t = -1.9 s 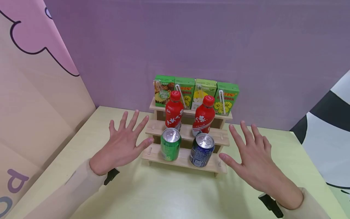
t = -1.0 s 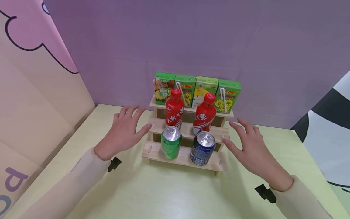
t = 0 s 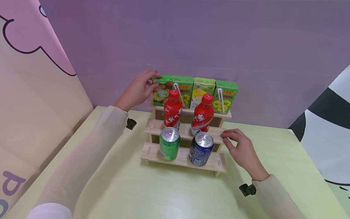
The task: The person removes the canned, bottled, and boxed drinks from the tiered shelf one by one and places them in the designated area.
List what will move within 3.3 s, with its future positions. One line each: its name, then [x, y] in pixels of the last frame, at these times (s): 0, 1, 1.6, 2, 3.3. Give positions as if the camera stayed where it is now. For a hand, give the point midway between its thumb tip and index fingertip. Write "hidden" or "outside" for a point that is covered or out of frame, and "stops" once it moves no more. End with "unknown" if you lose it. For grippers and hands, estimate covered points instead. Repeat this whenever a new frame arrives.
green drink carton with brown fruit picture: [162, 90] [130, 111] [138, 120] [139, 121] [138, 123]
left hand: [168, 84] [134, 107] [143, 117] [143, 116] [185, 85]

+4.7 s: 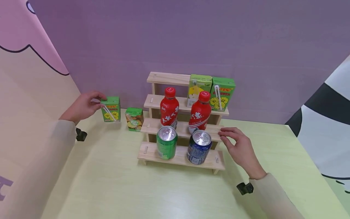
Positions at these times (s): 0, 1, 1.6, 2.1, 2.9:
green chrysanthemum tea carton with straw: [111, 109] [119, 118] [122, 122] stops
left hand: [115, 104] [124, 113] [126, 110] [137, 100] [191, 82]

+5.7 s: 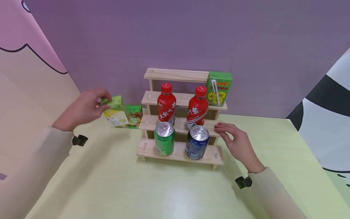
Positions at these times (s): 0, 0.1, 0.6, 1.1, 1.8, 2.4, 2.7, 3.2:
light green and yellow drink carton: [115, 111] [120, 120] [130, 129] [131, 128] [133, 126] [131, 125] [131, 125] hidden
left hand: [120, 106] [125, 114] [135, 124] [139, 122] [141, 121] [143, 99] [165, 83] [222, 72]

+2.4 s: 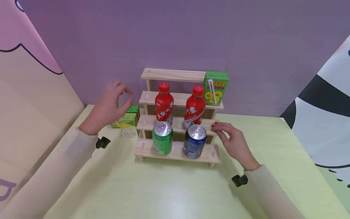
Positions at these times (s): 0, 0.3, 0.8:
left hand: [140, 98] [163, 83] [218, 72]

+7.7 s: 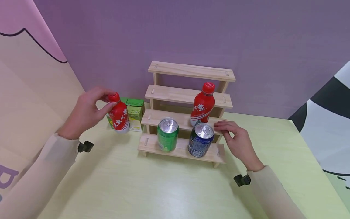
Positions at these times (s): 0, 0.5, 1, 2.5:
red drink bottle with red cap: [118, 113] [112, 122] [111, 123] [105, 115]
left hand: [125, 102] [118, 112] [116, 113] [195, 89]

